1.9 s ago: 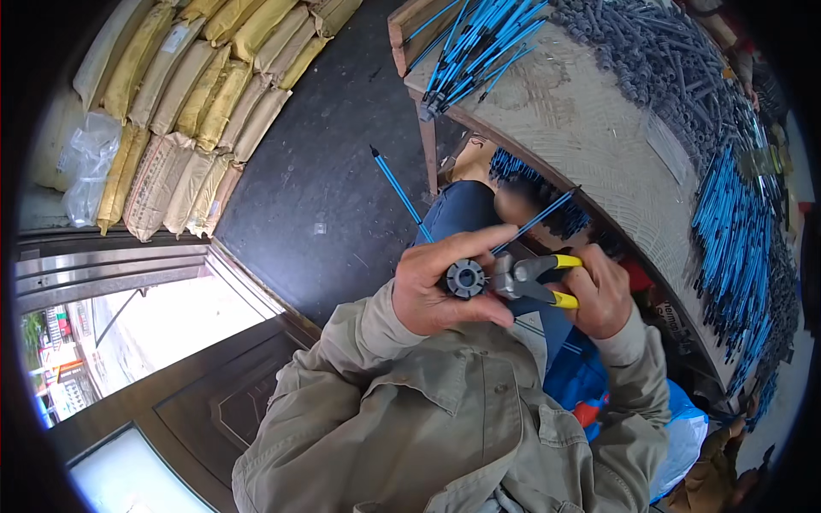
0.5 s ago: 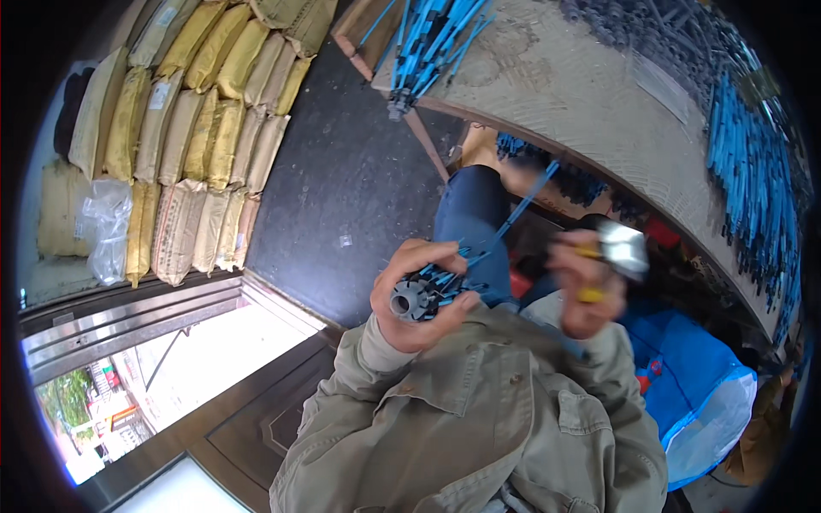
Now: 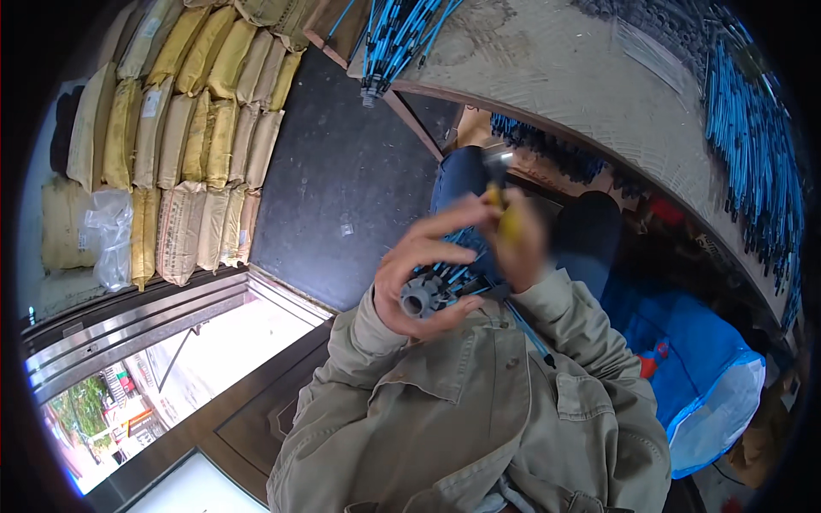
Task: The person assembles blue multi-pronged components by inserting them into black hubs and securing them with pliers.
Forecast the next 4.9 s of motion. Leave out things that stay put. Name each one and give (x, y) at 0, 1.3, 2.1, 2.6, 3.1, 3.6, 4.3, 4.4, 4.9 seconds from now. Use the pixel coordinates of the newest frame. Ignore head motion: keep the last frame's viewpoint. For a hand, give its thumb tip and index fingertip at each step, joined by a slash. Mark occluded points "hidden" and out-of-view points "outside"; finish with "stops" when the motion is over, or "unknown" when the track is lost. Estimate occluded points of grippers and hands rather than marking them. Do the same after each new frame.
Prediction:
yellow-handled pliers: (502, 203) (513, 185) (538, 230) (518, 282) (510, 294) (510, 283) (529, 272) (531, 261) (530, 264)
blue umbrella rib assembly with hub: (444, 278) (449, 278) (427, 251) (435, 279) (431, 283) (429, 268) (444, 270) (444, 267) (448, 263)
left hand: (479, 289)/(471, 247) (481, 275)/(475, 258) (460, 253)/(447, 237) (473, 291)/(461, 262) (456, 357)/(465, 268) (459, 332)/(467, 251) (479, 331)/(482, 246) (482, 329)/(479, 238) (487, 324)/(483, 233)
right hand: (486, 222)/(477, 207) (495, 265)/(494, 250) (535, 195)/(539, 195) (569, 293)/(562, 255) (553, 338)/(551, 271) (566, 319)/(546, 266) (590, 287)/(571, 254) (593, 267)/(576, 233) (578, 264)/(571, 247)

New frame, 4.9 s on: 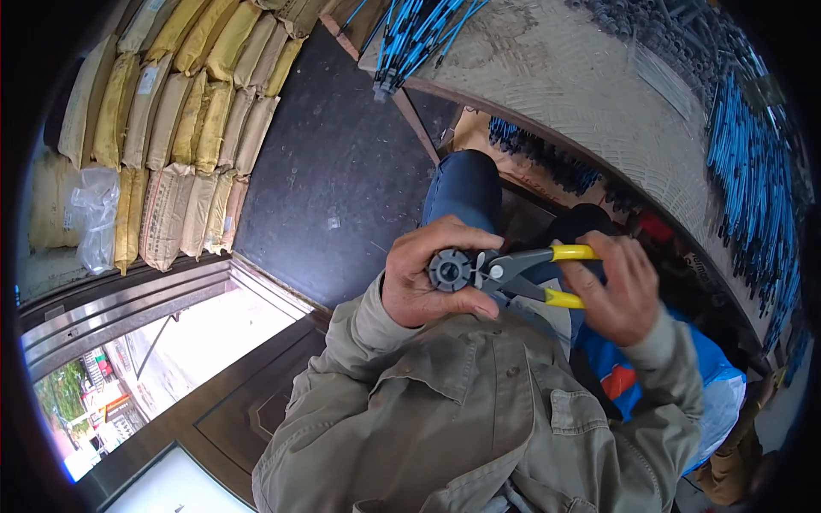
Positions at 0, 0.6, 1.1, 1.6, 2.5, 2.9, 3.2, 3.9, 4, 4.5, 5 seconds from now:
yellow-handled pliers: (531, 274) (520, 319) (530, 294) (507, 293) (508, 294) (511, 288) (565, 288) (550, 270) (593, 172) (643, 122) (654, 131)
blue umbrella rib assembly with hub: (453, 269) (455, 272) (440, 271) (437, 269) (435, 272) (441, 257) (461, 282) (450, 253) (418, 235) (414, 251) (450, 274)
left hand: (489, 333)/(490, 241) (465, 350)/(492, 265) (445, 341)/(465, 253) (453, 336)/(459, 253) (454, 340)/(454, 255) (451, 318)/(460, 240) (446, 347)/(488, 258) (448, 306)/(465, 217) (353, 245)/(396, 173) (281, 197)/(311, 174) (394, 190)/(429, 193)
right hand: (577, 278)/(573, 261) (555, 354)/(548, 360) (561, 325)/(559, 301) (537, 316)/(527, 279) (551, 325)/(530, 288) (538, 322)/(527, 286) (615, 315)/(588, 285) (609, 289)/(582, 257) (642, 206)/(629, 168) (619, 169)/(637, 120) (473, 291)/(460, 257)

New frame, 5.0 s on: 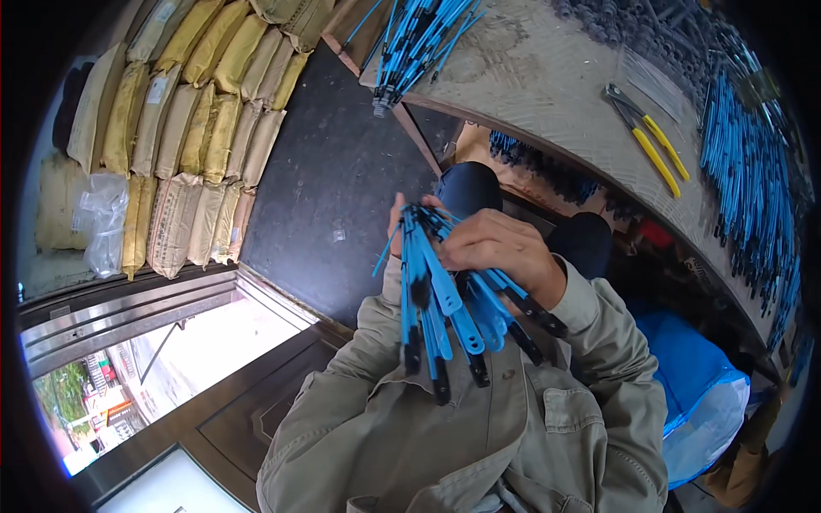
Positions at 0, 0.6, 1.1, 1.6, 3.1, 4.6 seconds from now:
blue umbrella rib assembly with hub: (446, 282) (468, 266) (487, 297) (493, 308) (499, 313) (507, 308)
left hand: (393, 203)/(428, 204) (460, 295)/(458, 234) (463, 314)/(462, 278) (476, 326)/(477, 291) (492, 322)/(486, 304) (505, 315)/(498, 296)
right hand: (466, 295)/(451, 262) (477, 301)/(471, 263) (493, 320)/(485, 284) (500, 325)/(489, 294) (533, 315)/(514, 275) (508, 312)/(516, 286)

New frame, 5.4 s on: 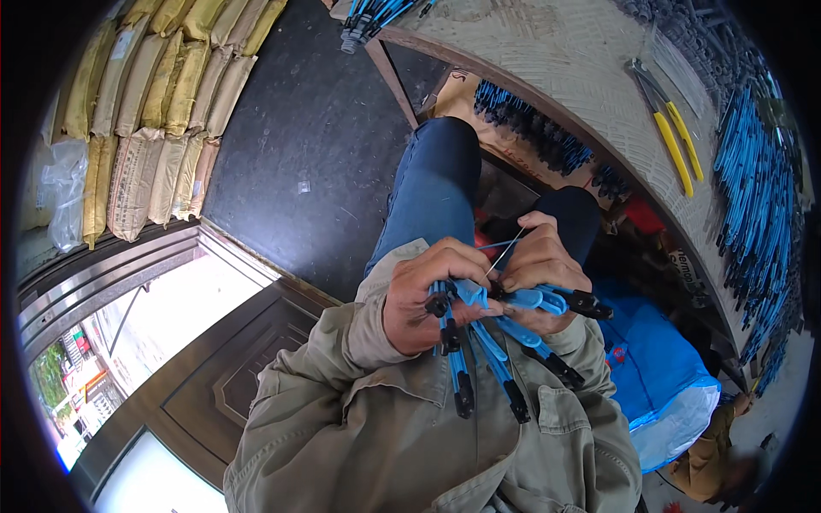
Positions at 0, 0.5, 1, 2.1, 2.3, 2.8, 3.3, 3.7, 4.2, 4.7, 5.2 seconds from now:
blue umbrella rib assembly with hub: (491, 303) (483, 305) (488, 289) (479, 284) (482, 286) (506, 292) (508, 290) (489, 305) (488, 292) (496, 296) (489, 290)
left hand: (494, 316)/(484, 287) (474, 334)/(478, 281) (457, 293)/(482, 268) (463, 309)/(463, 289) (478, 304)/(466, 289) (499, 300)/(486, 285) (503, 301)/(491, 283) (480, 288)/(473, 295) (472, 311)/(473, 295) (486, 304)/(482, 288) (479, 309)/(474, 286)
right hand: (497, 308)/(507, 285) (491, 313)/(492, 282) (507, 306)/(505, 280) (508, 299)/(513, 277) (506, 297)/(518, 277) (515, 303)/(521, 272) (518, 276)/(525, 266) (509, 296)/(522, 290) (514, 293)/(531, 276) (508, 310)/(518, 290) (504, 296)/(519, 277)

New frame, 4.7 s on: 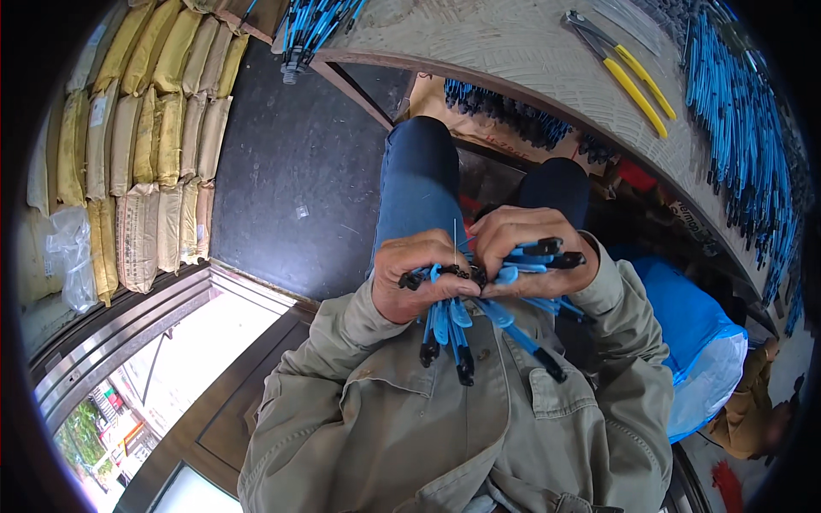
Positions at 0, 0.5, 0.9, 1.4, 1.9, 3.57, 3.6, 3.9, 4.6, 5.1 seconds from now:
blue umbrella rib assembly with hub: (477, 280) (469, 275) (481, 266) (492, 262) (475, 268) (445, 209) (447, 206) (452, 193) (434, 206) (448, 224)
left hand: (470, 289)/(463, 274) (463, 295)/(453, 274) (477, 288)/(486, 251) (487, 283)/(491, 255) (463, 286)/(471, 262) (422, 236)/(432, 200) (422, 233)/(431, 197) (429, 223)/(439, 187) (419, 230)/(433, 188) (429, 251)/(444, 213)
right hand: (491, 292)/(496, 270) (485, 279)/(495, 257) (499, 272)/(498, 236) (502, 241)/(511, 225) (485, 232)/(495, 231) outside outside outside outside outside

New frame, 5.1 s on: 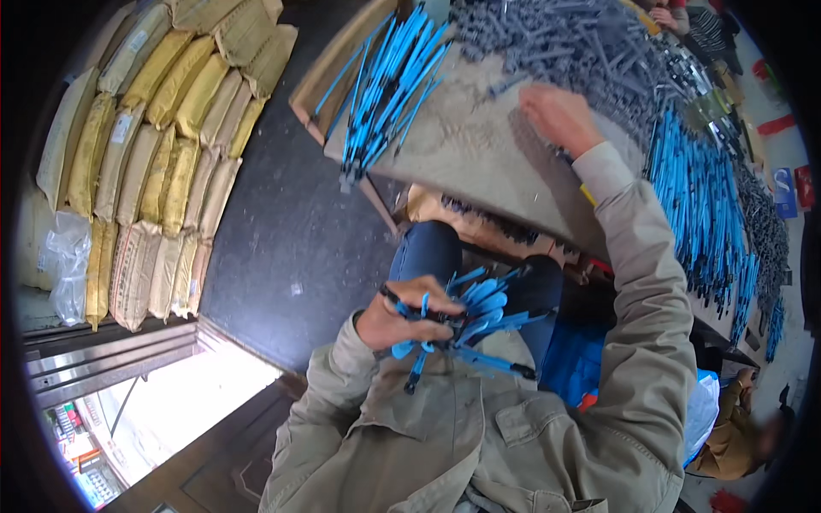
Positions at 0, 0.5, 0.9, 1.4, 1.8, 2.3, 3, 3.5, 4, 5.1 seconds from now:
blue umbrella rib assembly with hub: (459, 321) (471, 321) (464, 339) (465, 338) (473, 343) (471, 347) (467, 340) (462, 345) (456, 349) (468, 363)
gray plastic tubular hub: (509, 86) (489, 80) (489, 289) (469, 322) (475, 337) (473, 337) (471, 327) (465, 335) (457, 340) (475, 357)
left hand: (444, 340)/(458, 312) (449, 342)/(465, 316) (451, 348)/(466, 322) (455, 354)/(473, 321) (461, 357)/(480, 325) (461, 357)/(467, 332) (459, 346)/(451, 328) (456, 357)/(444, 337) (445, 359)/(453, 325) (452, 363)/(457, 345)
right hand: (527, 108)/(530, 98) (500, 83)/(486, 70) (512, 274)/(498, 218) (547, 320)/(491, 255) (489, 345)/(486, 283) (486, 347)/(487, 334) (477, 327)/(484, 321) (472, 336)/(479, 329) (466, 358)/(474, 326) (478, 380)/(480, 344)

